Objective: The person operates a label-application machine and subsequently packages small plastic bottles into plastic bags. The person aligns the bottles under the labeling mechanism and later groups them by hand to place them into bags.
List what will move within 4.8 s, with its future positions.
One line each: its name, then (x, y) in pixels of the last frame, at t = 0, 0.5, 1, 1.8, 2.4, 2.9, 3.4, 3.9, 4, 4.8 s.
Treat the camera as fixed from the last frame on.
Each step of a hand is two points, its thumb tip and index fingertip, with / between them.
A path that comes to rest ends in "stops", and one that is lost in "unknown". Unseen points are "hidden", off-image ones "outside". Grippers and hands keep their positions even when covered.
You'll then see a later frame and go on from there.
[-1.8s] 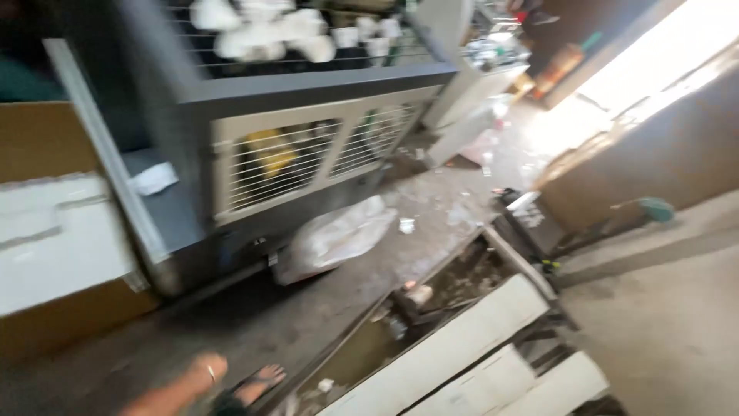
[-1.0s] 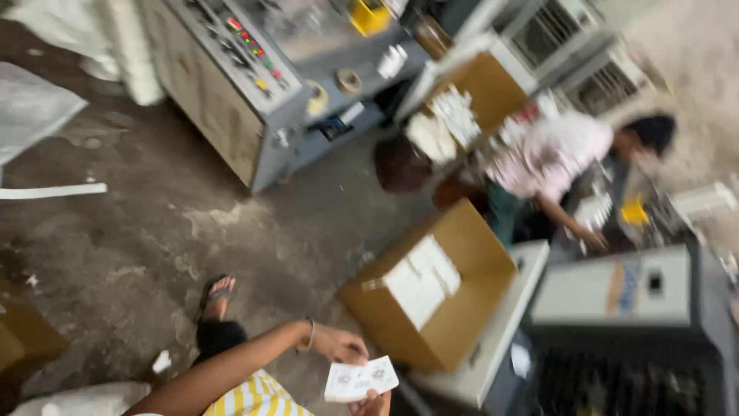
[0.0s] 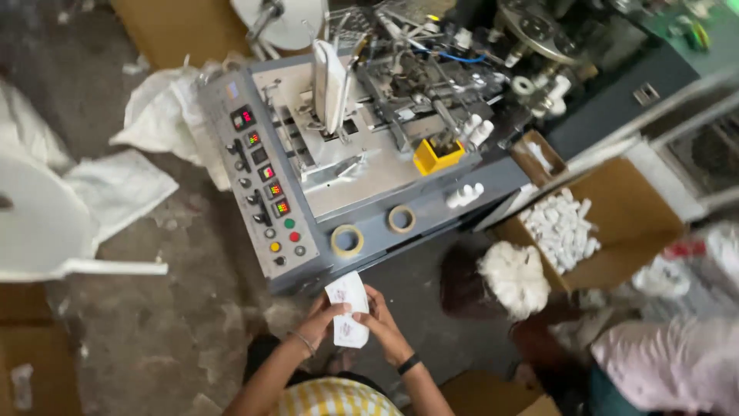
stack of printed paper cup blanks: (348, 310) (373, 207) (393, 166) (411, 143) (421, 126) (421, 126) (421, 126) (416, 131) (423, 123) (410, 142)
small bunch of printed paper cup blanks: hidden hidden hidden hidden (394, 141) (381, 122) (363, 172) (370, 179) (376, 174) (365, 136)
left hand: (345, 307)/(344, 288) (338, 218)/(341, 223) (379, 181)/(377, 187) (391, 177)/(388, 186) (379, 136)/(381, 134) (351, 94)/(362, 112) (359, 180)/(354, 172) (369, 189)/(367, 173) (384, 169)/(377, 153) (331, 108)/(352, 128)
right hand: (357, 316)/(364, 288) (373, 213)/(387, 193) (393, 176)/(409, 149) (415, 164)/(415, 150) (404, 156)/(406, 132) (383, 145)/(381, 122) (376, 186)/(370, 172) (416, 157)/(418, 143) (417, 150)/(419, 133) (378, 151)/(378, 139)

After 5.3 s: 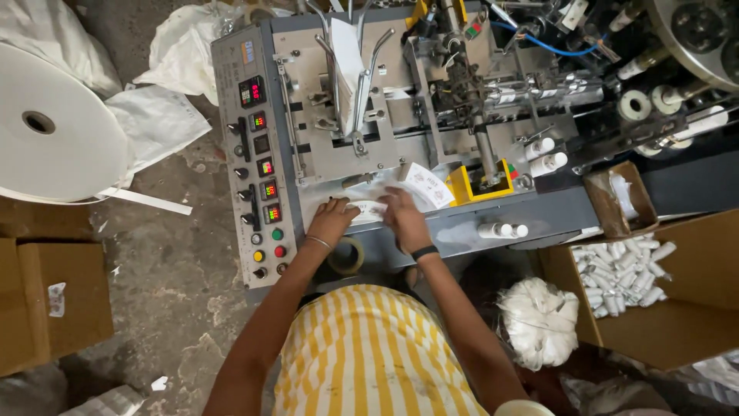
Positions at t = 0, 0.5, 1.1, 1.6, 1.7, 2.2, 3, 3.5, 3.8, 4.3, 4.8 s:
small bunch of printed paper cup blanks: (365, 211) (374, 209) (352, 164) (355, 209) stops
left hand: (347, 222)/(357, 211) (384, 203)/(381, 183) (327, 125)/(349, 160) (301, 251)/(288, 238) (300, 260)/(285, 247) (299, 262)/(285, 251) (300, 256)/(283, 240) (300, 257)/(274, 236) (300, 258)/(276, 233) (328, 277)/(296, 265) (360, 305)/(332, 297)
right hand: (387, 220)/(380, 201) (430, 198)/(440, 179) (367, 206)/(365, 189) (375, 221)/(373, 205) (375, 219)/(378, 206) (389, 214)/(394, 201) (396, 199)/(392, 187) (409, 189)/(409, 179) (513, 147)/(514, 144) (477, 115)/(478, 104) (467, 118)/(462, 115)

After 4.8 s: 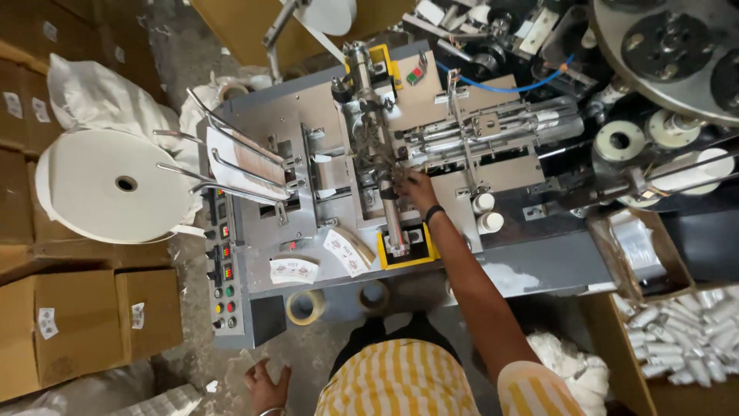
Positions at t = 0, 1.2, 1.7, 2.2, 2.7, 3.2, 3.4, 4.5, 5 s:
stack of printed paper cup blanks: (349, 251) (349, 251) (349, 251) (349, 251) (349, 251) (349, 251) (349, 251) (322, 258) (299, 277)
loose plain white paper blanks: hidden (410, 168) (416, 185) (389, 282) (344, 288) (314, 330) (302, 315) (250, 327) (249, 331)
left hand: (289, 367)/(265, 357) (338, 333)/(327, 320) (344, 316)/(334, 302) (384, 301)/(382, 282) (342, 295)/(343, 284) (314, 331)/(316, 331) (305, 321)/(308, 320) (255, 318)/(259, 307) (259, 259)/(271, 253)
right hand: (398, 180)/(394, 176) (392, 185)/(395, 192) (406, 205)/(404, 206) (410, 291)/(409, 282) (447, 246)/(445, 231) (431, 246)/(432, 231) (435, 251)/(438, 233) (315, 283)/(319, 268) (249, 317)/(246, 285)

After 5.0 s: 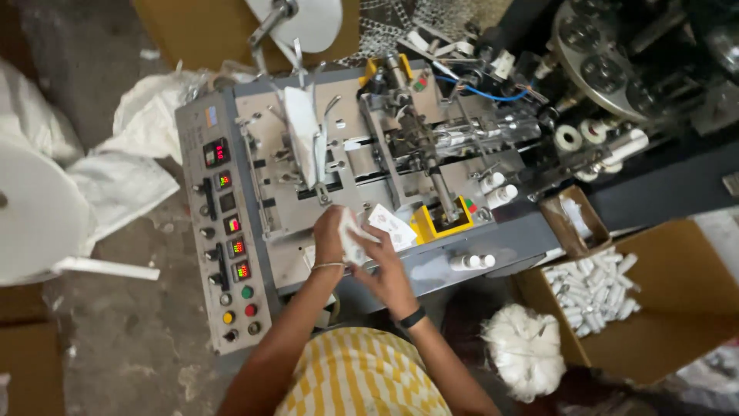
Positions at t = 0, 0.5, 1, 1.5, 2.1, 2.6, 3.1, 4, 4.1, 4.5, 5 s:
small bunch of printed paper cup blanks: (352, 238) (304, 217) (333, 257) (339, 255) (318, 229) (307, 217) (276, 236) (327, 285) (314, 251) (338, 253) (343, 234)
left hand: (348, 214)/(353, 211) (276, 176)/(299, 209) (331, 267)/(332, 251) (332, 268)/(334, 250) (285, 202)/(313, 206) (281, 184)/(304, 212) (230, 220)/(262, 221) (328, 228)/(328, 252) (305, 223)/(321, 243) (324, 266)/(332, 254) (351, 233)/(350, 218)
right hand: (357, 268)/(357, 231) (327, 248)/(325, 237) (346, 265)/(344, 245) (391, 242)/(397, 223) (331, 270)/(323, 230) (325, 250)/(329, 241) (344, 262)/(338, 243) (318, 297)/(327, 287) (321, 281)/(327, 258) (387, 245)/(393, 225) (362, 262)/(365, 234)

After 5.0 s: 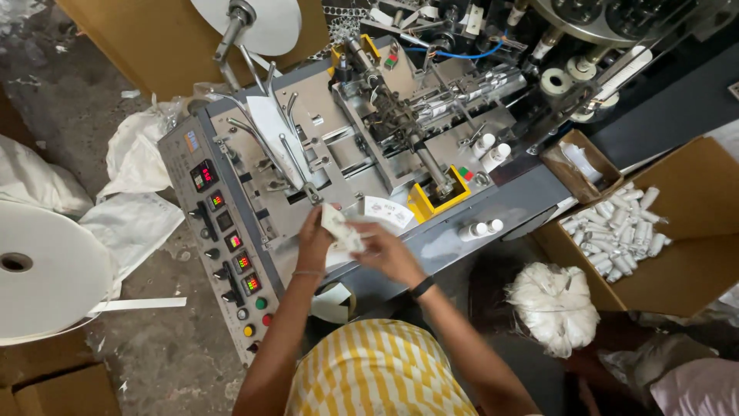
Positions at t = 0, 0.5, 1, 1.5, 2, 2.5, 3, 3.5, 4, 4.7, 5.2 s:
small bunch of printed paper cup blanks: (341, 229) (302, 216) (340, 250) (339, 228) (303, 222) (342, 248) (341, 227) (303, 213) (338, 246) (319, 234) (324, 247)
left hand: (344, 226)/(341, 212) (259, 191)/(294, 216) (326, 266)/(331, 250) (342, 223)/(339, 211) (272, 194)/(300, 222) (327, 261)/(331, 242) (341, 222)/(336, 207) (269, 192)/(306, 212) (325, 258)/(329, 243) (290, 203)/(310, 212) (294, 215)/(309, 218)
right hand: (359, 253)/(357, 224) (324, 253)/(323, 246) (373, 239)/(365, 221) (353, 250)/(348, 218) (326, 249)/(323, 238) (376, 231)/(375, 214) (351, 253)/(348, 218) (331, 248)/(333, 243) (367, 233)/(363, 216) (331, 267)/(314, 233) (341, 248)/(332, 230)

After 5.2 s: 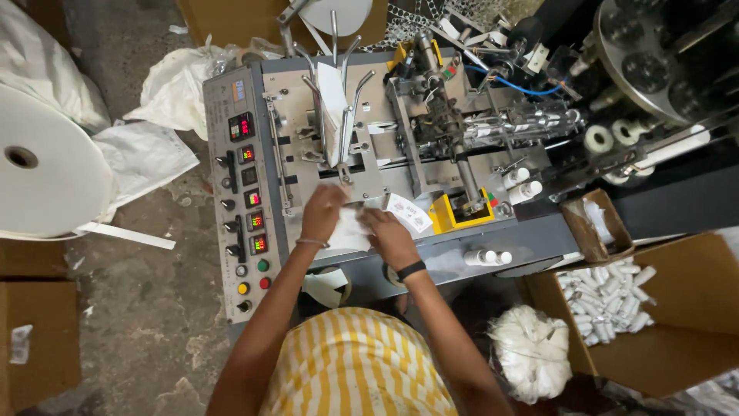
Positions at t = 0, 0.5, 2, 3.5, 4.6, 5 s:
small bunch of printed paper cup blanks: (349, 229) (359, 231) (360, 230) (360, 231) (337, 191) (360, 227)
left hand: (331, 189)/(342, 197) (345, 237)/(352, 218) (345, 239)/(352, 223) (344, 241)/(350, 224) (309, 155)/(331, 195) (347, 238)/(350, 221)
right hand: (364, 234)/(362, 214) (414, 227)/(418, 208) (406, 226)/(412, 211) (394, 223)/(397, 209) (352, 229)/(354, 221) (381, 226)/(385, 209)

